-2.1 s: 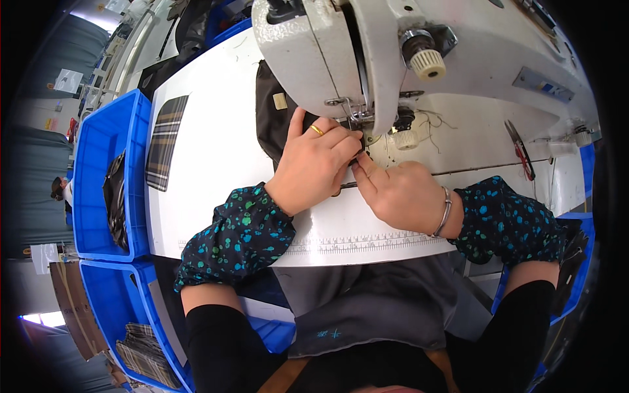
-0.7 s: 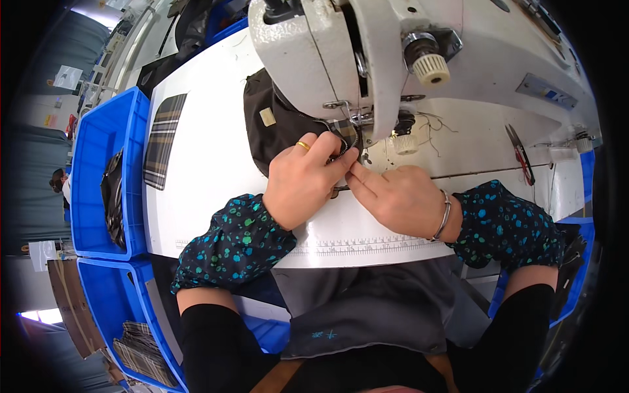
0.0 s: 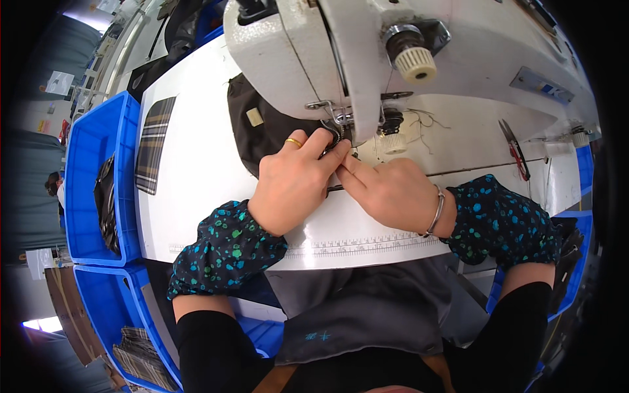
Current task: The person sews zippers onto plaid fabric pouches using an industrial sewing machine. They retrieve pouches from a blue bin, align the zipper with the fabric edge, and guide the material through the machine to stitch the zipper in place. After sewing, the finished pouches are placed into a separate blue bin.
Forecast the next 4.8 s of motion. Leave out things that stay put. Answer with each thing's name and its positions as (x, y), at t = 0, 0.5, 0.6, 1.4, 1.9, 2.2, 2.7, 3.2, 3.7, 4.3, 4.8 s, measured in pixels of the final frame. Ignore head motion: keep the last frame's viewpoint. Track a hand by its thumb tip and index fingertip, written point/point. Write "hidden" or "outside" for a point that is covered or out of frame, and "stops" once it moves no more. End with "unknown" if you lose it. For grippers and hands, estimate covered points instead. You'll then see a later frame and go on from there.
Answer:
dark zippered pouch with plaid lining: (267, 123) (259, 146) (257, 146) (257, 156) (265, 155) (264, 162) (263, 165) (261, 158) (260, 156) (267, 155) (260, 142)
left hand: (322, 172)/(342, 143) (329, 164)/(343, 140) (328, 166)/(342, 141) (333, 165)/(344, 136) (319, 181)/(336, 155) (328, 183)/(346, 158) (338, 179)/(351, 158) (338, 162)/(347, 139) (342, 159)/(349, 136) (337, 183)/(348, 161) (339, 158)/(343, 140)
right hand: (360, 190)/(355, 175) (360, 177)/(360, 171) (360, 178)/(360, 172) (353, 201)/(346, 173) (348, 199)/(348, 184) (356, 203)/(356, 187) (359, 211)/(357, 192) (360, 192)/(358, 173) (362, 188)/(351, 166) (365, 205)/(361, 185) (366, 187)/(360, 165)

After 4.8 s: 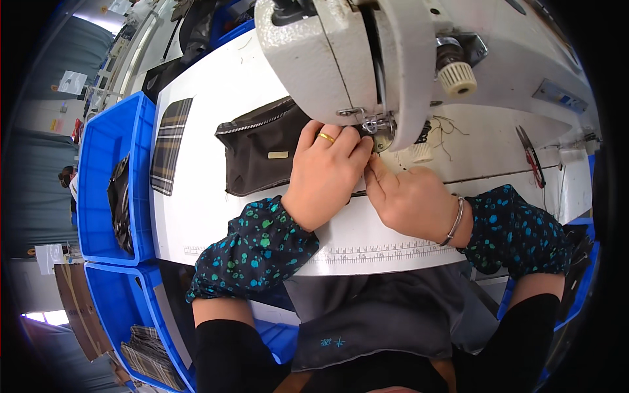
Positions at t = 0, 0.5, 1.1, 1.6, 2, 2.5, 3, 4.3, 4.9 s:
dark zippered pouch with plaid lining: (279, 145) (276, 151) (276, 144) (274, 141) (267, 138) (331, 222) (330, 248) (326, 173) (344, 184)
left hand: (359, 163)/(362, 145) (349, 172)/(361, 154) (347, 159)/(362, 141) (344, 153)/(362, 134) (328, 162)/(342, 142) (338, 165)/(351, 143) (363, 185)/(369, 162) (354, 218)/(370, 187) (338, 166)/(362, 143)
right hand: (385, 192)/(379, 170) (384, 200)/(375, 177) (384, 204)/(377, 180) (384, 203)/(378, 181) (370, 204)/(371, 183) (371, 218)/(369, 200) (387, 227)/(380, 204) (384, 243)/(392, 226) (386, 196)/(388, 182)

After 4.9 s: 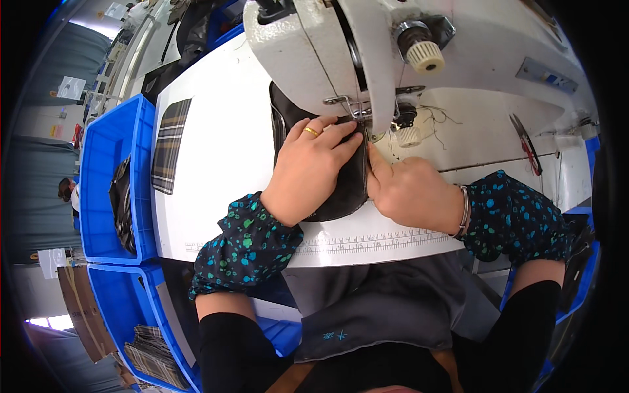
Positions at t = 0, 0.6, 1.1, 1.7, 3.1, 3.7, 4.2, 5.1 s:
dark zippered pouch with plaid lining: (339, 177) (320, 144) (320, 146) (303, 118) (282, 108) (375, 221) (580, 280) hidden
left hand: (333, 159)/(356, 136) (337, 201)/(359, 183) (335, 203)/(362, 181) (331, 167)/(350, 145) (313, 139)/(326, 114) (388, 287)/(398, 264) (340, 218)/(339, 196) (346, 222)/(336, 193)
right hand: (382, 188)/(383, 173) (380, 210)/(385, 206) (381, 213)/(382, 205) (377, 160)/(371, 151) (380, 156)/(379, 155) (402, 237)/(395, 208) unknown

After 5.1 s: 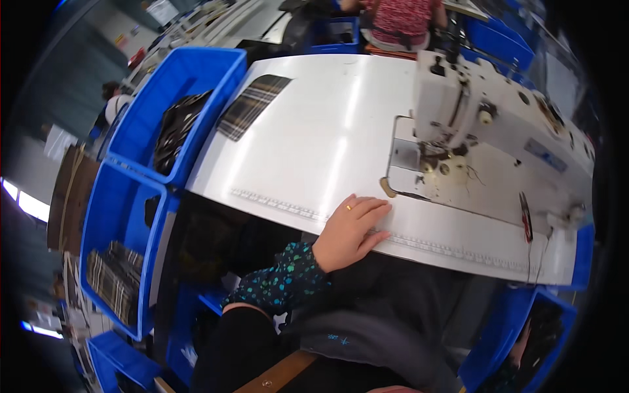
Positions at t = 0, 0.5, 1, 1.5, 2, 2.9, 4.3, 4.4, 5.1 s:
plaid fabric panel: (253, 105) (247, 110) (313, 156) (348, 181) (348, 186) (403, 183) stops
dark zippered pouch front with gold label: hidden (173, 139) (173, 139) (179, 132) (166, 137) (363, 292) (332, 183) (332, 180) (354, 175)
left hand: (377, 230)/(380, 204) (237, 138)/(235, 139) (335, 170)/(342, 164) (189, 133)/(187, 133) (105, 150)/(116, 148) (363, 284)/(364, 288) (238, 200)/(248, 183) (239, 190)/(250, 174) (389, 156)/(387, 153)
right hand: (512, 330)/(532, 314) (551, 299)/(559, 292) (368, 241)/(365, 212) (390, 227)/(392, 222) (396, 226)/(392, 212) (376, 314)/(385, 289) (407, 252)/(404, 241) (403, 242)/(398, 230) (397, 218)/(398, 209)

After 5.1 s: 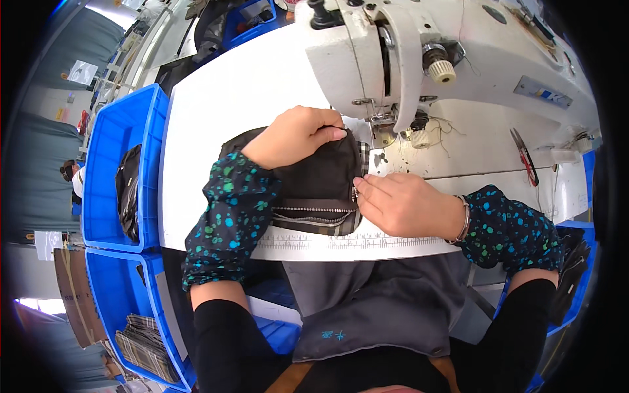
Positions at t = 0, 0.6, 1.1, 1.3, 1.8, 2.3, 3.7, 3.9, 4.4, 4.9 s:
plaid fabric panel: (339, 226) (354, 162) (362, 221) (361, 223) (356, 230) (351, 235) (351, 227) (346, 221) (346, 215) (264, 198)
dark zippered pouch front with gold label: (300, 182) (298, 188) (311, 196) (310, 195) (312, 196) (317, 191) (321, 193) (324, 183) (328, 177) (305, 156)
left hand: (341, 136)/(338, 132) (330, 148)/(330, 151) (352, 149)/(348, 145) (352, 149)/(346, 145) (351, 152)/(346, 145) (355, 147)/(343, 142) (354, 141)/(345, 138) (358, 129)/(341, 124) (353, 122)/(344, 109) (356, 205)/(374, 173)
right hand: (372, 207)/(369, 197) (362, 212)/(364, 186) (371, 209)/(373, 174) (373, 207)/(374, 169) (378, 203)/(373, 186) (374, 200)/(369, 182) (381, 187)/(377, 173) (383, 180)/(380, 166) (383, 177)/(385, 171) (386, 223)/(389, 208)

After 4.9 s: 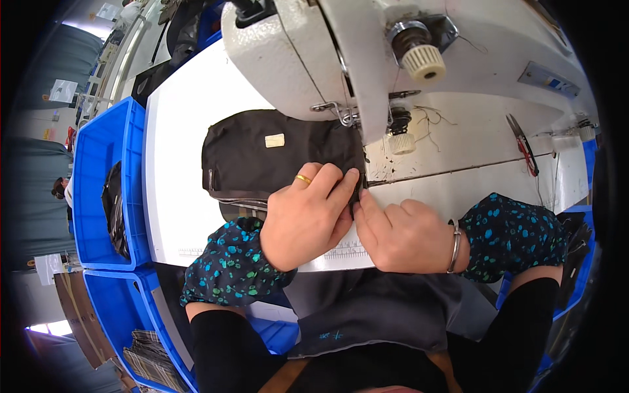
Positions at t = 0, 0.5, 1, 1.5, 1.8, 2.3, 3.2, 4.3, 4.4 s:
plaid fabric panel: (242, 209) (246, 212) (247, 190) (237, 194) (242, 196) (244, 196) (247, 196) (301, 251) (315, 251)
dark zippered pouch front with gold label: (280, 160) (278, 160) (265, 138) (261, 142) (261, 143) (259, 143) (257, 146) (263, 151) (266, 149)
left hand: (340, 207)/(357, 172) (338, 203)/(359, 176) (340, 161)/(355, 135) (333, 170)/(340, 153) (328, 176)/(346, 155) (331, 177)/(353, 156) (335, 171)/(346, 144) (344, 168)/(349, 146) (345, 162)/(348, 140)
right hand: (374, 225)/(376, 209) (373, 221)/(373, 204) (372, 190)/(365, 165) (371, 191)/(366, 170) (367, 201)/(363, 183) (367, 205)/(363, 186) (363, 188)/(359, 173) (369, 178)/(370, 171) (368, 173)/(370, 166)

